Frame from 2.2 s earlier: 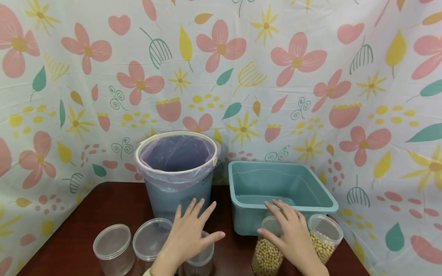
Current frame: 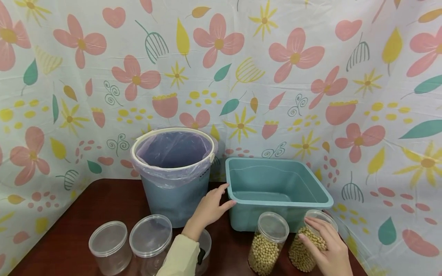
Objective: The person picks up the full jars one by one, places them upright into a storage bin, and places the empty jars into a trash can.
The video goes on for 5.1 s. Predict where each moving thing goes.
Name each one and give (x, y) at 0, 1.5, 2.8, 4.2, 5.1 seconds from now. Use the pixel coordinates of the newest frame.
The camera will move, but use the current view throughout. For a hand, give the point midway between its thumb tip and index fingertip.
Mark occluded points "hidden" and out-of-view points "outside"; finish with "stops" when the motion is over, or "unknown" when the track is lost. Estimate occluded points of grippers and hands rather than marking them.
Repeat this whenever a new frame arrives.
clear lidded jar of soybeans: (311, 241) (311, 241) (310, 240) (324, 229) (328, 213)
right hand: (308, 226) (330, 218) (324, 224) (344, 210) (349, 190)

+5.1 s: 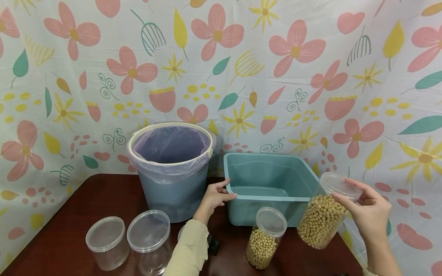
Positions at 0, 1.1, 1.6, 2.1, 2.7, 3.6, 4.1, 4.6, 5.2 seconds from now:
clear lidded jar of soybeans: (328, 210) (330, 187) (330, 174) (325, 164) (315, 157) (303, 168) (303, 180) (301, 187) (299, 191)
right hand: (348, 187) (353, 160) (352, 147) (349, 137) (338, 135) (322, 150) (317, 164) (313, 176) (309, 184)

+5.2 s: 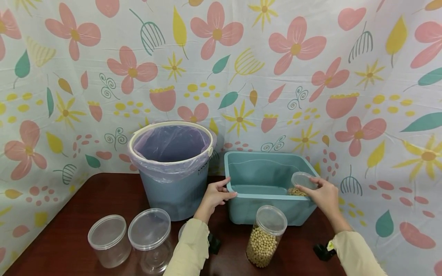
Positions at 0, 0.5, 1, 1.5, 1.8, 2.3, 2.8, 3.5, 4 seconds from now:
right hand: (310, 183) (309, 184) (313, 184) (313, 185) (309, 189) (297, 201) (288, 208) (280, 219) (278, 224)

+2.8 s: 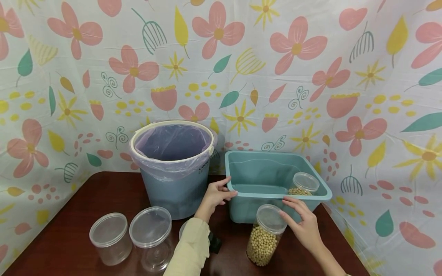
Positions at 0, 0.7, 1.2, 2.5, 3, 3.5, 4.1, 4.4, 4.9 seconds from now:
clear lidded jar of soybeans: (267, 235) (267, 235) (266, 236) (272, 226) (278, 218) (282, 209) (288, 193) (290, 185) (291, 174)
right hand: (288, 207) (280, 218) (278, 223) (286, 210) (293, 197) (296, 186) (305, 166) (308, 158) (309, 147)

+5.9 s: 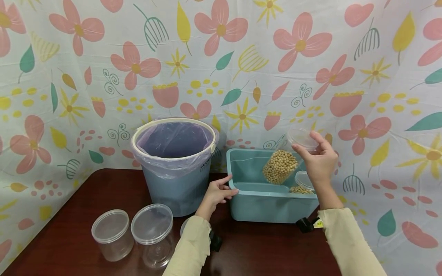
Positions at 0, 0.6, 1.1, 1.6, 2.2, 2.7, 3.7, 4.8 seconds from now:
clear lidded jar of soybeans: (289, 157) (285, 169) (284, 180) (279, 184) stops
left hand: (242, 182) (242, 182) (243, 182) (243, 182) (242, 182) (242, 182) (237, 182) (237, 195)
right hand: (310, 138) (302, 156) (296, 168) (290, 174) (285, 181) (285, 180) (285, 173) (265, 167)

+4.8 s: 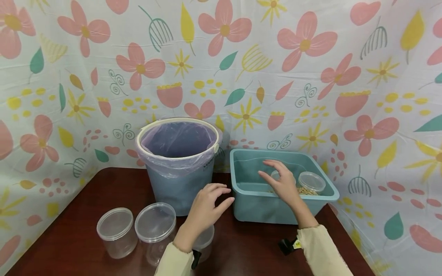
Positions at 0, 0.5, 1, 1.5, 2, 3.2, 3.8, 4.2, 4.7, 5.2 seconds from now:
left hand: (239, 195) (235, 202) (229, 210) (218, 215) (211, 220) (200, 223) (192, 222) (176, 217) (161, 217) (144, 218)
right hand: (268, 168) (258, 161) (240, 154) (231, 142) (222, 136) (215, 145) stops

